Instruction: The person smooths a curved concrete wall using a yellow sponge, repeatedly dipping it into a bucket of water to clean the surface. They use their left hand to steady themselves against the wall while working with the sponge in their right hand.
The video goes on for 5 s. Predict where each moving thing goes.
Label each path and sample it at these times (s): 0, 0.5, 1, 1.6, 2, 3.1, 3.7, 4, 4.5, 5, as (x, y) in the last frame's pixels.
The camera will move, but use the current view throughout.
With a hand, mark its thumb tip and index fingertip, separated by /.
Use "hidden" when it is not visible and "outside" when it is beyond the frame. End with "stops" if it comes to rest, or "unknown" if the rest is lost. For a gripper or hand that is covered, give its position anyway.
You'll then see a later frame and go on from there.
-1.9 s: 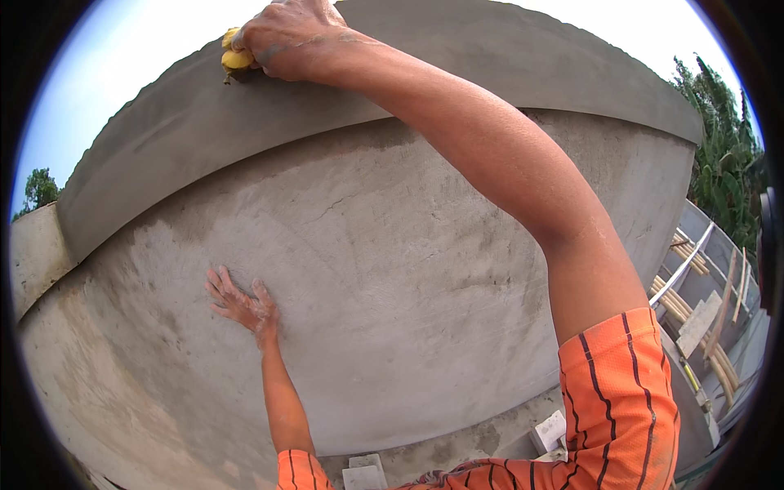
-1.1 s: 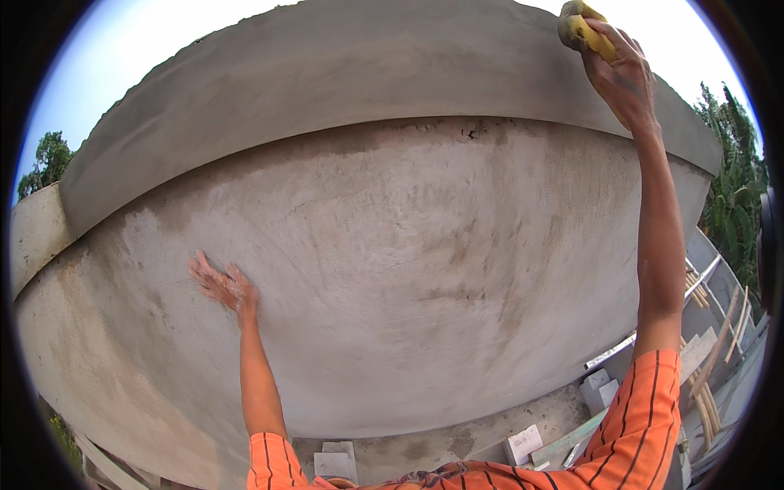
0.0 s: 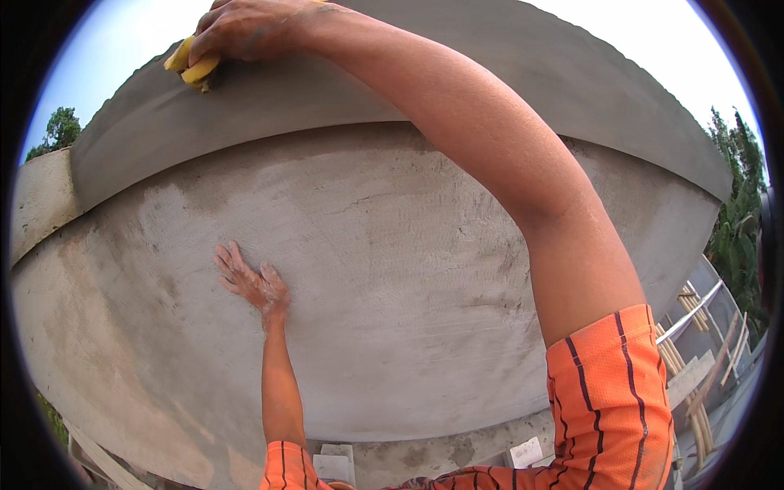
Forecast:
yellow sponge: (200, 61) (560, 25) (603, 48) outside (354, 7) (99, 118) (82, 166) (85, 173) (91, 160) (77, 156)
left hand: (263, 260)/(231, 242) (258, 260)/(227, 243) (259, 259)/(227, 243) (76, 304)/(55, 305) (51, 315)/(35, 317) (56, 315)/(36, 306) (54, 317)/(37, 309) stops
right hand: (234, 33)/(200, 45) (587, 43)/(578, 35) (614, 71)/(612, 47) (430, 8)/outside (396, 8)/outside (77, 157)/(81, 150) (81, 168)/(83, 165) (84, 177)/(88, 170) (90, 159)/(91, 156) (75, 154)/(77, 148)

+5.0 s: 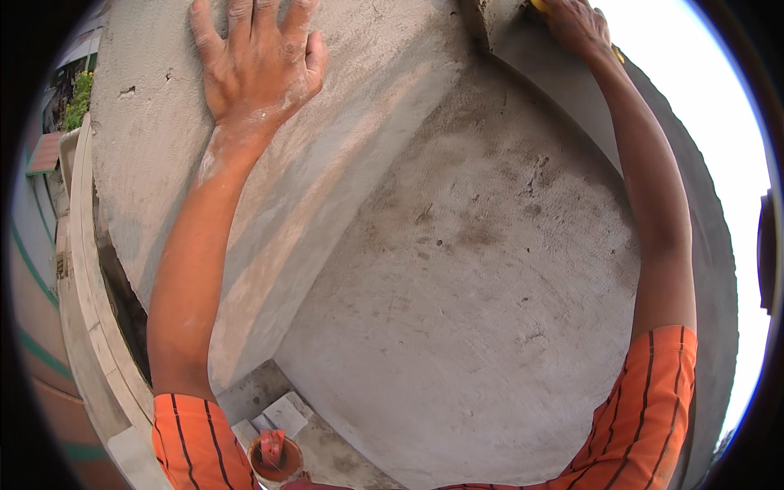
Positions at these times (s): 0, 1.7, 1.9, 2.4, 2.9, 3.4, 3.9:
yellow sponge: (541, 6) (529, 54) (562, 55) (542, 33) (525, 43) (522, 66) (541, 57)
left hand: (304, 34)/outside (286, 40)/outside (282, 37)/outside (295, 41)/outside (301, 48)/(309, 0) (285, 41)/outside (281, 38)/outside
right hand: (550, 6)/(548, 4) (554, 54)/(543, 40) (583, 62)/(571, 46) (554, 34)/(555, 33) (546, 45)/(531, 29) (539, 69)/(524, 55) (557, 67)/(544, 48)

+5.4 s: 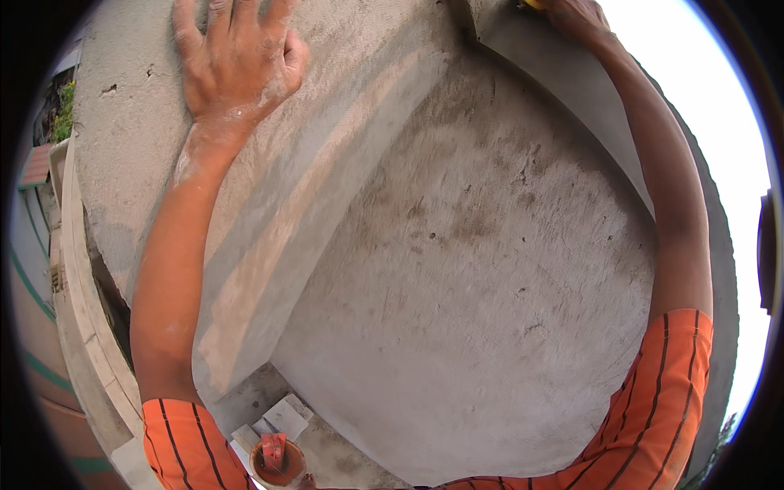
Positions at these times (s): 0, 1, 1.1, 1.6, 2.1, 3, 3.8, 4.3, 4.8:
yellow sponge: (533, 4) (563, 5) (537, 0) (524, 42) (543, 82) (619, 133) (442, 444) (460, 218) (438, 66)
left hand: (280, 35)/outside (288, 32)/outside (288, 36)/outside (274, 37)/outside (277, 33)/outside (284, 36)/outside (420, 444)/(424, 419) (467, 200)/(460, 183) (427, 44)/(428, 46)
right hand: (539, 3)/(548, 7) (578, 11)/(566, 5) (554, 4)/outside (544, 47)/(528, 36) (562, 91)/(550, 74) (632, 149)/(624, 125) (468, 421)/(439, 422) (637, 394)/(651, 388) (631, 365)/(644, 361)

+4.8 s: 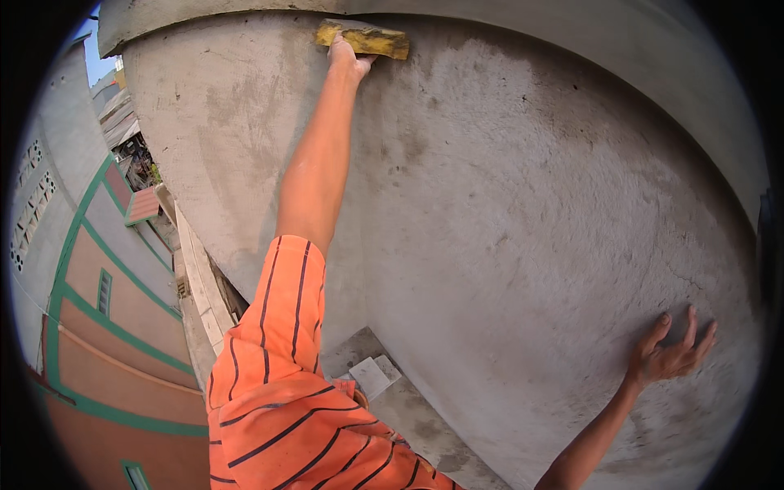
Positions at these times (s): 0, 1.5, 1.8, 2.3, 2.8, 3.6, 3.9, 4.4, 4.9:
yellow sponge: (363, 40) (341, 21) (361, 19) (592, 6) (376, 20) (374, 6) (383, 29) (443, 37) (599, 151)
left hand: (337, 34)/(349, 31) outside outside (579, 11)/outside outside outside outside (419, 21)/(416, 34) (609, 117)/(584, 92)

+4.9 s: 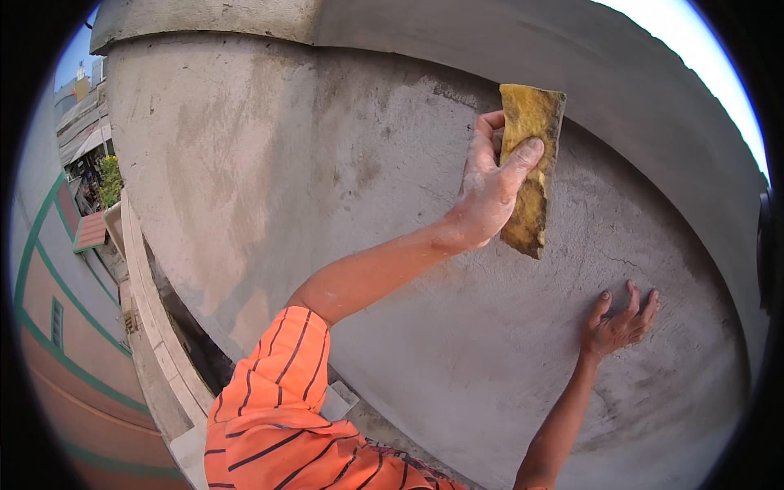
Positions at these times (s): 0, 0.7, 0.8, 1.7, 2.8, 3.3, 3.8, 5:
yellow sponge: (530, 165) (685, 170) (712, 243) (629, 311) (580, 60) (750, 183) hidden outside
left hand: (538, 138)/(518, 118) (691, 188)/(697, 157) (713, 257)/(725, 223) (478, 267)/(451, 206) (185, 124)/(168, 100) (189, 127)/(175, 102) (226, 181)/(203, 166) (584, 371)/(607, 365)
right hand: (612, 292)/(634, 282) (600, 287)/(623, 276) (609, 294)/(627, 284) (616, 310)/(656, 265) (569, 91)/(564, 78) (741, 194)/(748, 175) unknown

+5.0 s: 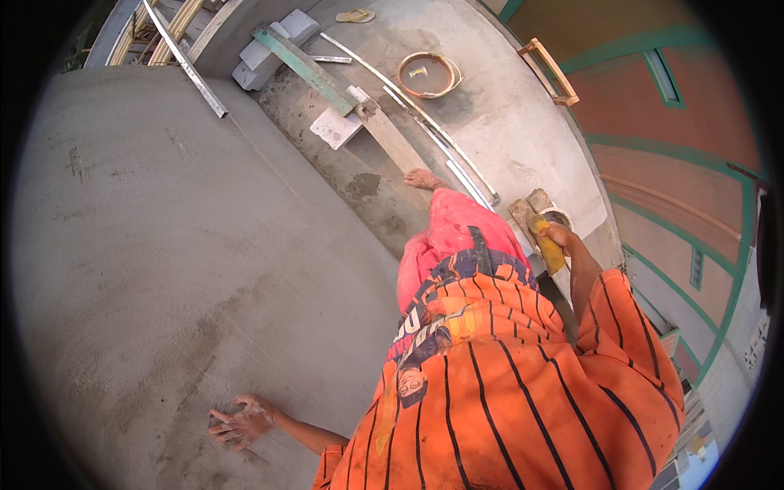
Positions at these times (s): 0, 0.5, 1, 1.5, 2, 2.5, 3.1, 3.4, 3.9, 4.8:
yellow sponge: (544, 236) (558, 218) (485, 85) (445, 91) (431, 85) (436, 89) (432, 75) (424, 69) (415, 54) (417, 43)
left hand: (235, 407)/(213, 414) (227, 401)/(208, 405) (366, 252)/(349, 249) (431, 201)/(428, 206) (426, 197)/(427, 200) (427, 194)/(427, 196) (467, 218)/(467, 221) (474, 222)/(473, 224) (447, 202)/(445, 204) (461, 215)/(456, 216)
right hand: (539, 231)/(540, 227) (552, 202)/(549, 211) (483, 84)/(477, 80) (434, 92)/(433, 88) (425, 89)/(429, 82) (429, 83)/(428, 84) (422, 64)/(420, 66) (415, 59)/(414, 58) (411, 49)/(407, 48) (409, 34)/(407, 40)

